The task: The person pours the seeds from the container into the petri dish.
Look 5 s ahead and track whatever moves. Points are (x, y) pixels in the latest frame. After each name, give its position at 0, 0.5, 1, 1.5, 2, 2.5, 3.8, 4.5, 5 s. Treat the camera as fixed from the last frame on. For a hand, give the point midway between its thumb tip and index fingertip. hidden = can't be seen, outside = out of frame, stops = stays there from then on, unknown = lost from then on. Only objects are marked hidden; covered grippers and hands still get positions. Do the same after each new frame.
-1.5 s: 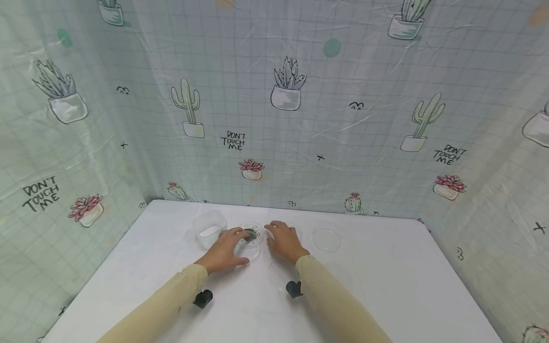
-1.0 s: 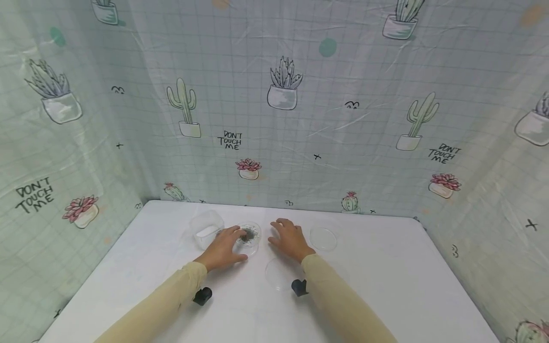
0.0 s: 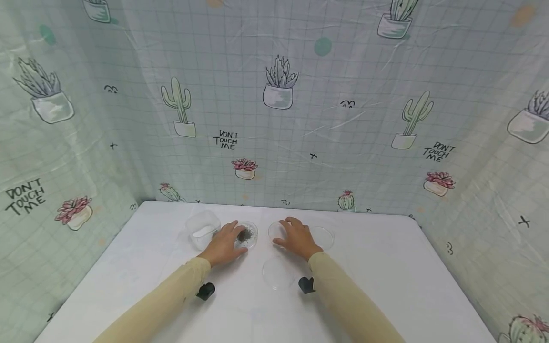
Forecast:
left hand: (243, 239) (245, 237) (246, 237) (245, 234) (241, 231) (230, 226) (204, 227) (200, 226) (200, 224)

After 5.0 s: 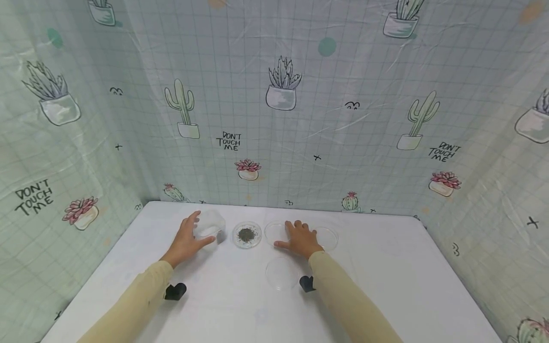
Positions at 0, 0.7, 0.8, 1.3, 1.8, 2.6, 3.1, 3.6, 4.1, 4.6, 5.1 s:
clear plastic seed container: (210, 228) (213, 223) (214, 222) (219, 219) (226, 216) (237, 214) (240, 214) (243, 213) (246, 214) (249, 216) (253, 217)
left hand: (204, 224) (206, 219) (207, 219) (212, 217) (220, 215) (231, 213) (236, 211) (240, 211) (243, 212) (249, 213) (254, 215)

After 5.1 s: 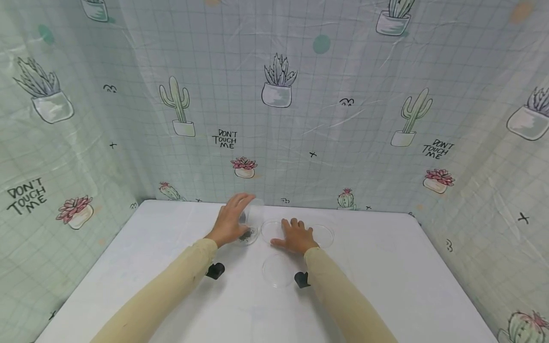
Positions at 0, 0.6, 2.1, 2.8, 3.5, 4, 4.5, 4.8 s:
clear plastic seed container: (250, 215) (255, 217) (264, 220) (268, 221) (270, 219) (270, 219) (268, 219) (265, 217)
left hand: (251, 213) (256, 216) (264, 218) (268, 218) (269, 217) (268, 216) stops

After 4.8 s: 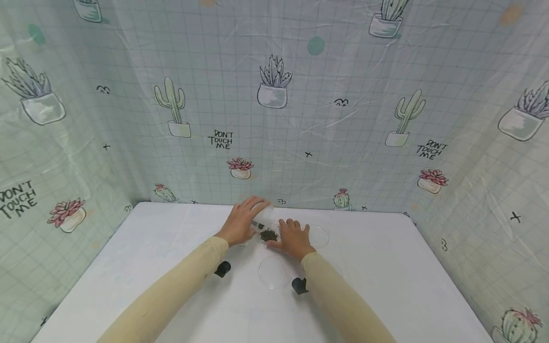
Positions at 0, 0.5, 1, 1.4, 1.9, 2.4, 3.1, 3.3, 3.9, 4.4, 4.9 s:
clear plastic seed container: (261, 218) (256, 216) (250, 216) (243, 218) (234, 221) (221, 224) (208, 228) stops
clear petri dish lid: (274, 273) (274, 273) (274, 273) (274, 273) (274, 273) (274, 273) (274, 273) (274, 273) (274, 271) (273, 268) (274, 258)
left hand: (260, 216) (252, 214) (243, 215) (239, 217) (230, 220) (219, 223) (204, 227) (201, 228) (200, 230) stops
right hand: (272, 233) (273, 233) (271, 234) (269, 235) (268, 239) (265, 247) (264, 265) (266, 271) (268, 274) (268, 267) (269, 256)

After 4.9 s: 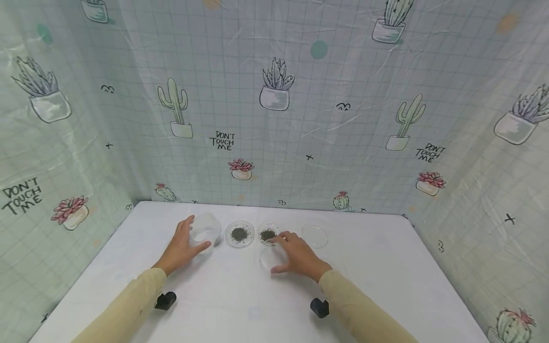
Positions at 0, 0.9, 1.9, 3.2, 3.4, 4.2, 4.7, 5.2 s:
clear petri dish lid: (274, 258) (275, 246) (274, 237) (271, 233) stops
left hand: (198, 230) (204, 223) (208, 225) (208, 226) (209, 226) (208, 226) (206, 222) (198, 229)
right hand: (269, 256) (272, 245) (272, 236) (268, 234) stops

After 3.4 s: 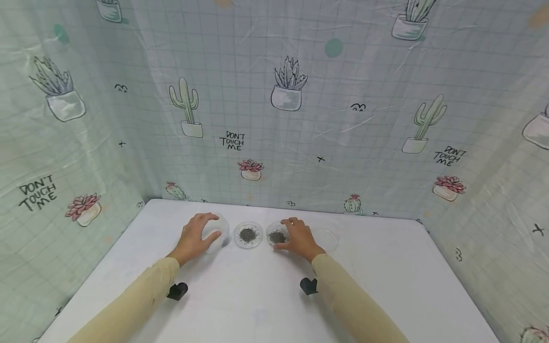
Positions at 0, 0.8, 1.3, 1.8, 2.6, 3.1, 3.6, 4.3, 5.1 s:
clear plastic seed container: (214, 231) (214, 231) (214, 231) (213, 231) (213, 230) (215, 225) (219, 221) (227, 218) (237, 216)
left hand: (217, 226) (217, 227) (214, 223) (207, 229) (206, 228) (207, 224) (211, 221) (221, 219) (231, 217)
right hand: (276, 236) (274, 236) (274, 237) (275, 236) (275, 236) (282, 233) (292, 232) (306, 234) (323, 236)

